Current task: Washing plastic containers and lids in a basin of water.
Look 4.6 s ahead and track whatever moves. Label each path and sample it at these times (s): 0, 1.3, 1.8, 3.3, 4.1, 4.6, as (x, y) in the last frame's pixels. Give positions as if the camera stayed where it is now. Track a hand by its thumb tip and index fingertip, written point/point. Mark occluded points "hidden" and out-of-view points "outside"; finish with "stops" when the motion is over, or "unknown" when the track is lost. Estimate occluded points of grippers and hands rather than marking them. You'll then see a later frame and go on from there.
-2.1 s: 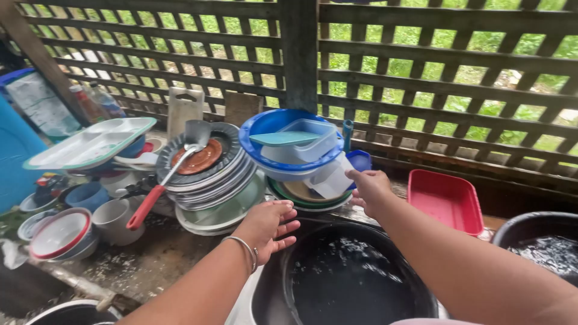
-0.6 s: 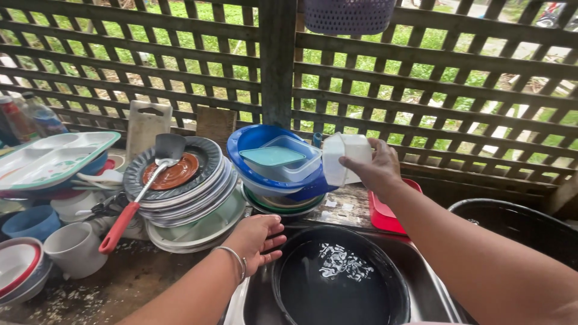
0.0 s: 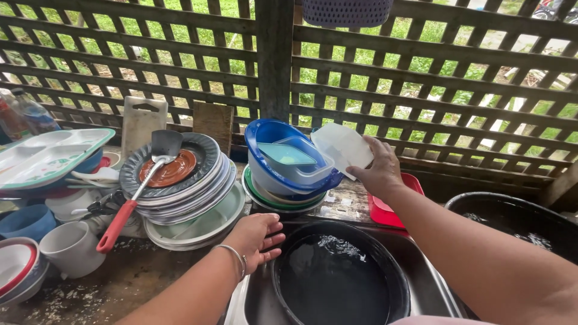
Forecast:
white octagonal plastic container: (342, 150) (342, 267) (343, 255) (354, 225) (308, 256) (330, 230)
left hand: (275, 216)/(276, 217) (313, 229)/(315, 243) (320, 229)/(329, 240) (311, 232)/(325, 239) (303, 239)/(306, 236) (331, 226)/(339, 224)
right hand: (347, 171)/(367, 137) (371, 265)/(368, 264) (356, 260)/(355, 245) (369, 238)/(366, 195) (378, 274)/(370, 275) (339, 226)/(330, 226)

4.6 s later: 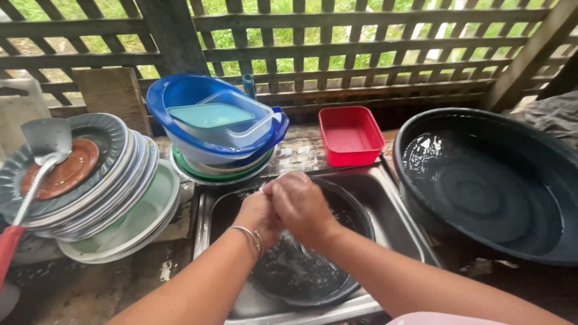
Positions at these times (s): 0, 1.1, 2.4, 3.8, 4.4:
white octagonal plastic container: (273, 192) (311, 206) (282, 196) (307, 219) (279, 199)
left hand: (277, 186)/(285, 182) (311, 180)/(317, 199) (244, 172)/(271, 190) (275, 228)/(287, 205) (245, 217)/(244, 183)
right hand: (276, 188)/(269, 189) (324, 154)/(309, 166) (301, 176)/(306, 177) (321, 227)/(310, 206) (286, 217)/(285, 216)

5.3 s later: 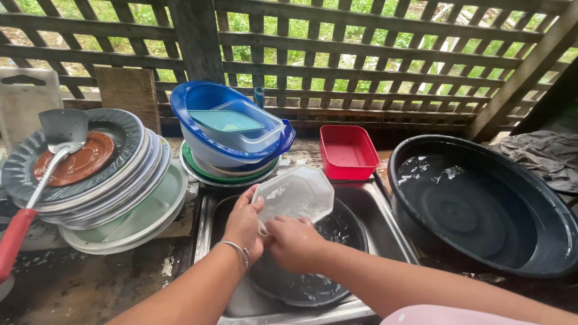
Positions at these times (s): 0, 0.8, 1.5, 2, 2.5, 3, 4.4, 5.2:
white octagonal plastic container: (294, 198) (289, 196) (296, 195) (291, 189) (301, 196) (309, 202) (313, 215) (317, 192)
left hand: (258, 199)/(261, 186) (256, 189)/(271, 195) (272, 188)/(276, 195) (282, 194)/(284, 201) (290, 195)/(292, 206) (286, 190)/(285, 193) (293, 201)/(298, 199) (293, 209)/(296, 205)
right hand: (276, 246)/(274, 239) (294, 238)/(273, 221) (310, 235)/(302, 229) (313, 245)/(288, 226) (316, 251)/(293, 232) (293, 216)/(289, 229) (306, 219)/(297, 206) (351, 167)/(345, 171)

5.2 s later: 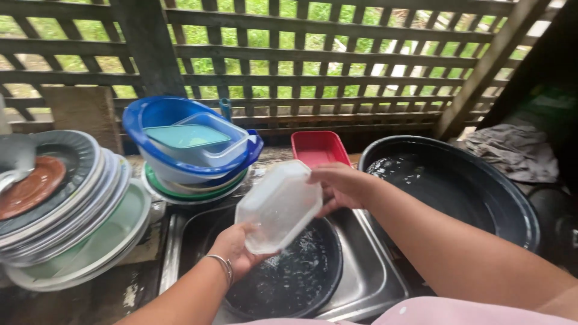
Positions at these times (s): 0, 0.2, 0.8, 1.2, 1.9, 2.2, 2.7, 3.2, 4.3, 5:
white octagonal plastic container: (279, 206) (282, 189) (316, 154) (458, 150) (445, 197) (459, 199) (452, 204) (440, 194) (443, 183) (443, 192)
left hand: (256, 226)/(261, 220) (260, 226)/(268, 223) (279, 199)/(278, 210) (368, 162)/(357, 170) (423, 189)/(399, 181) (425, 200)/(401, 194) (432, 206)/(430, 209) (417, 202)/(418, 204) (437, 180)/(431, 197) (442, 182)/(419, 175)
right hand: (309, 178)/(306, 182) (299, 179)/(302, 150) (333, 184)/(330, 124) (489, 160)/(499, 146) (479, 203)/(502, 180) (445, 226)/(429, 205) (468, 234)/(445, 213) (453, 231)/(426, 210) (419, 198)/(415, 184) (437, 234)/(421, 209)

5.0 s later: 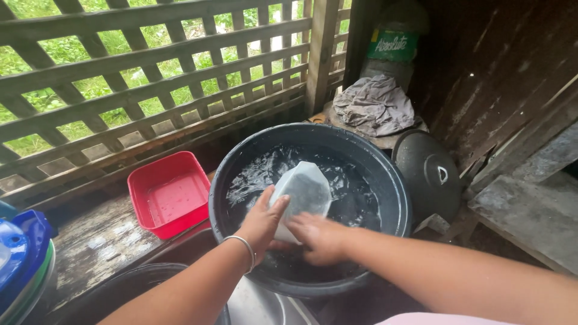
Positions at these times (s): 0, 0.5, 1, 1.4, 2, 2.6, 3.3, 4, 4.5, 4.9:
white octagonal plastic container: (301, 200) (307, 205) (311, 213) (313, 182) (295, 179) (284, 180) (258, 158) outside (27, 260) outside
left hand: (287, 198)/(273, 187) (287, 192)/(269, 179) (262, 195)/(278, 208) (284, 202)/(283, 204) (234, 187)/(237, 187) (219, 192)/(223, 192) (218, 193)/(222, 189) (9, 278)/(30, 266) outside outside
right hand: (308, 252)/(287, 226) (298, 229)/(286, 227) (344, 192)/(339, 204) (335, 178)/(320, 141) (329, 191)/(330, 161) (311, 159)/(310, 166) (290, 170)/(300, 121) (138, 164)/(156, 172) (123, 206)/(150, 207) outside

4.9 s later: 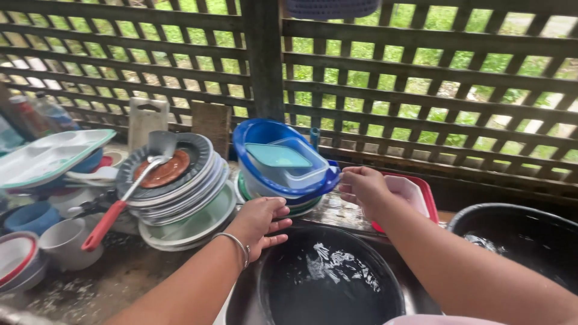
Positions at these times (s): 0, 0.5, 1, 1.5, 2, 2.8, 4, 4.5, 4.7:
clear rectangular plastic container: (293, 163) (285, 164) (287, 139) (335, 125) (361, 257) (335, 269) (344, 253) (343, 257) (354, 261)
teal plastic lid: (277, 155) (277, 155) (264, 153) (276, 171) stops
left hand: (282, 200)/(285, 202) (200, 213)/(204, 215) (209, 214)/(214, 215) (240, 221)/(244, 222) (273, 246)/(276, 245) (297, 247)/(286, 252) (306, 225)/(317, 251) (318, 241)/(315, 247) (327, 243)/(334, 257)
right hand: (342, 175)/(342, 172) (301, 165)/(314, 171) (294, 151)/(299, 124) (351, 140)/(369, 129) (374, 269)/(383, 246) (374, 270)/(369, 263) (306, 275)/(303, 278) (363, 294)/(360, 286) (353, 268)/(360, 251)

